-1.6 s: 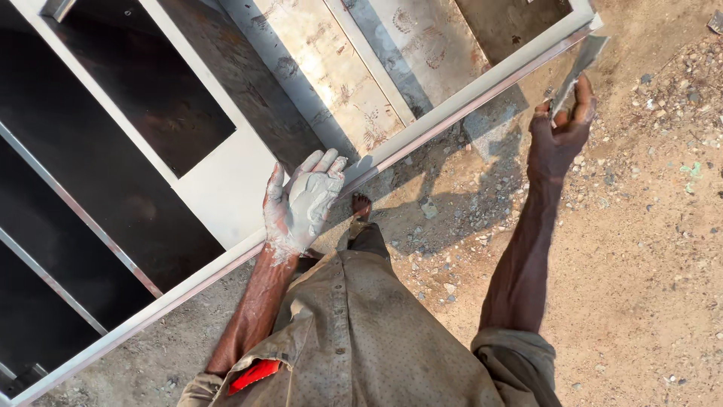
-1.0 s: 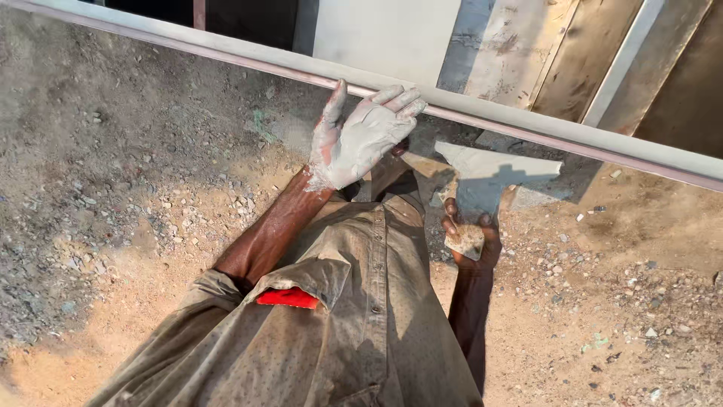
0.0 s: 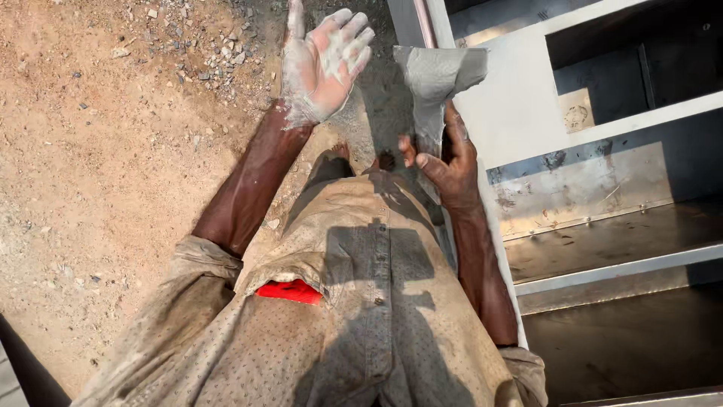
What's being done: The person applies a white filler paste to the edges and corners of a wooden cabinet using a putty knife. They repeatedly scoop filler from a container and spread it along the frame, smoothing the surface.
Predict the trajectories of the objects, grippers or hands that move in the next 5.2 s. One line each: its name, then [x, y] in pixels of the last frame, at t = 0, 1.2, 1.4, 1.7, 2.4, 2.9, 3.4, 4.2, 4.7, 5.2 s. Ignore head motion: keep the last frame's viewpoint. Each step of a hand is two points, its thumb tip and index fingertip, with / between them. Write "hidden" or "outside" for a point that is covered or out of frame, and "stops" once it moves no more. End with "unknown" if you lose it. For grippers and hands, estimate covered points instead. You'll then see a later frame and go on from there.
wide metal putty knife: [432, 96] [439, 145] [509, 125] [525, 142] [512, 144] [511, 134] [510, 118] [511, 129] [520, 101] [522, 111]
lump of white filler putty: [435, 70] [292, 156] [310, 181] [316, 205] [328, 202] [333, 198] [328, 201] [333, 203] [327, 213] [326, 220]
left hand: [297, 5]/outside [270, 111]/[284, 130] [288, 148]/[304, 159] [294, 176]/[308, 189] [301, 185]/[315, 172] [306, 182]/[323, 165] [300, 182]/[316, 175] [308, 186]/[321, 181] [298, 192]/[317, 185] [294, 201]/[318, 183]
right hand: [413, 161]/[428, 102] [441, 190]/[443, 145] [525, 179]/[507, 141] [582, 153]/[531, 143] [566, 141]/[521, 142] [564, 132]/[516, 133] [573, 114]/[521, 114] [566, 120]/[525, 127] [585, 107]/[529, 96] [567, 100]/[520, 103]

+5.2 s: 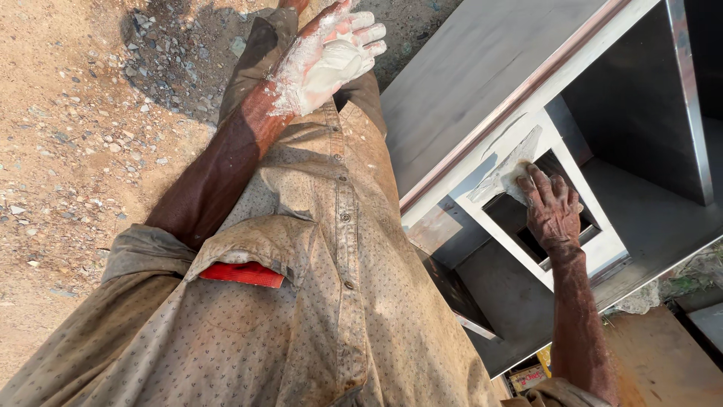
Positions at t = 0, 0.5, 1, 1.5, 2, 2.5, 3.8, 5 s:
wide metal putty knife: [509, 173] [514, 166] [529, 151] [525, 152] [561, 133] [528, 141] [537, 126] [562, 107]
lump of white filler putty: [334, 66] [344, 69] [351, 73] [346, 71] [345, 63] [329, 65] [343, 68] [329, 40]
left hand: [340, 2]/[370, 18] [346, 13]/[380, 23] [351, 17]/[369, 23] [353, 22]/[363, 39] [354, 2]/[372, 28] [331, 10]/[360, 24] [343, 7]/[374, 25] outside/[355, 2]
right hand: [530, 198]/[519, 171] [536, 203]/[525, 173] [558, 186]/[538, 156] [554, 185]/[536, 160] [565, 184]/[570, 143] [544, 171]/[536, 142] [565, 157]/[548, 124] [570, 153]/[570, 115]

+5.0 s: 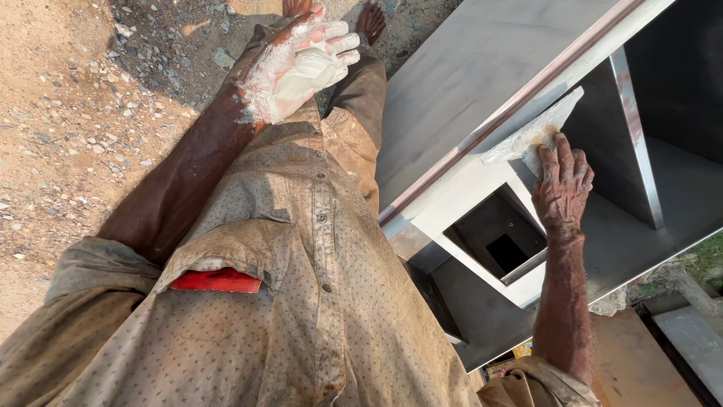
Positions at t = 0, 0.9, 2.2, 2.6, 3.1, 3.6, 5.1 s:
wide metal putty knife: [538, 138] [532, 146] [575, 146] [531, 146] [538, 138] [551, 181] [536, 146]
lump of white filler putty: [307, 75] [333, 73] [339, 72] [336, 76] [332, 77] [341, 78] [340, 37]
left hand: [312, 20]/[335, 38] [336, 15]/[368, 30] [338, 7]/[376, 24] [334, 18]/[369, 28] [327, 21]/[364, 32] [335, 20]/[372, 31] outside/[332, 3]
right hand: [543, 182]/[544, 148] [544, 180]/[536, 152] [579, 195]/[577, 152] [552, 180]/[540, 152] [562, 176]/[548, 144] [568, 201]/[552, 176] [555, 193]/[541, 157]

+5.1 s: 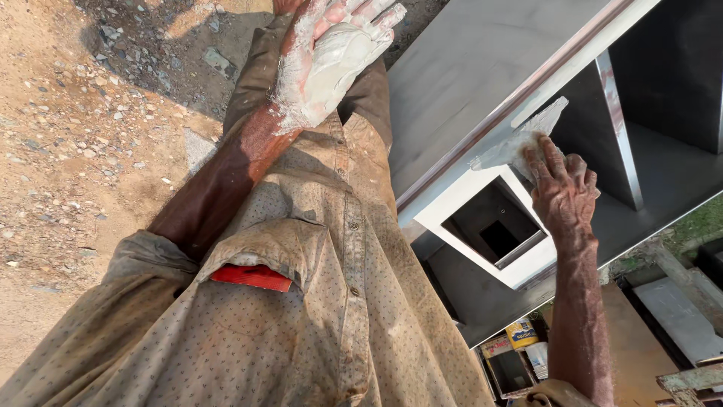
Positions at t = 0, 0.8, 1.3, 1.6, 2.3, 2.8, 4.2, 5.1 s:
wide metal putty knife: [524, 144] [522, 130] [600, 147] [433, 92] [552, 67] [538, 216] [527, 10] [356, 183]
lump of white filler putty: [341, 57] [331, 76] [387, 67] [403, 53] outside outside outside [602, 28]
left hand: outside/[333, 26] [306, 27]/[320, 52] [398, 13]/[429, 14] [383, 29]/[418, 57] outside outside outside [629, 73]/[557, 75]
right hand: [542, 187]/[529, 154] [542, 174]/[526, 138] [575, 192]/[593, 153] [402, 141]/[428, 109] [518, 121]/[540, 81] [532, 208]/[522, 216] outside/[529, 6] [365, 154]/[356, 190]

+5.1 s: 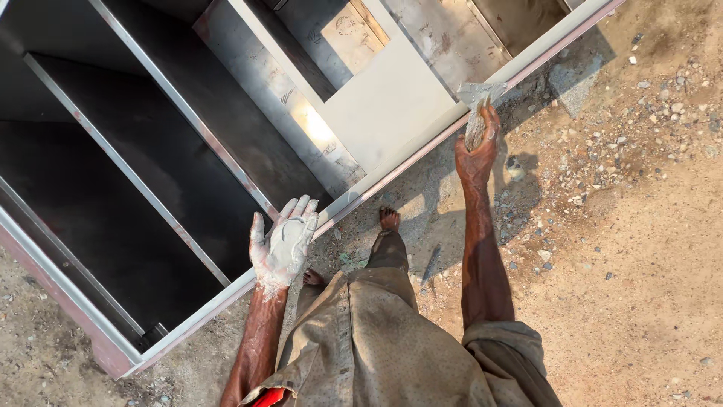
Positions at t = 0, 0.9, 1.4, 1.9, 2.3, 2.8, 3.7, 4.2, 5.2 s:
wide metal putty knife: [479, 107] [416, 166] [352, 179] [406, 258] [444, 287] [424, 274] [333, 284] [340, 248] [287, 198]
lump of white filler putty: [289, 243] [322, 222] [322, 240] [377, 263] [419, 296] [406, 288] [367, 375] [385, 332] [427, 327]
left hand: [253, 216]/[295, 200] [270, 219]/[305, 172] [281, 241]/[301, 212] [324, 329]/[315, 268] outside/[325, 376] outside/[361, 342] outside/[328, 400] [374, 379]/[350, 335] [410, 348]/[417, 336]
right hand: [460, 135]/[483, 100] [440, 186]/[409, 174] [378, 174]/[348, 173] [410, 209]/[407, 260] [431, 243]/[442, 294] [411, 230]/[424, 282] [361, 261]/[325, 289] [346, 236]/[347, 231] [307, 159]/[289, 200]

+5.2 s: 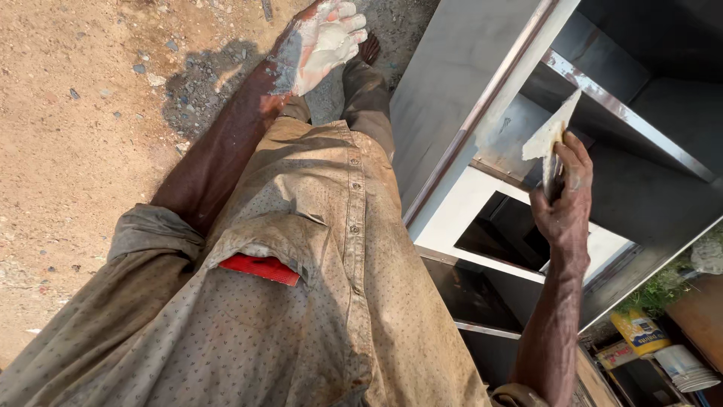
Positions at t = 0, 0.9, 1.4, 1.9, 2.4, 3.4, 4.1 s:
wide metal putty knife: [552, 141] [491, 137] [495, 129] [490, 124] [543, 115] [528, 100] [540, 87]
lump of white filler putty: [329, 47] [323, 94] [308, 95] [309, 87] [309, 80] [329, 88] [323, 86]
left hand: outside/[334, 18] [310, 51]/[331, 51] [298, 40]/[311, 55] unknown
right hand: [532, 187]/[555, 149] [511, 166]/[496, 142] [522, 162]/[500, 133] [517, 154]/[502, 131] [563, 167]/[550, 127] [554, 139]/[534, 102] [577, 121]/[551, 91]

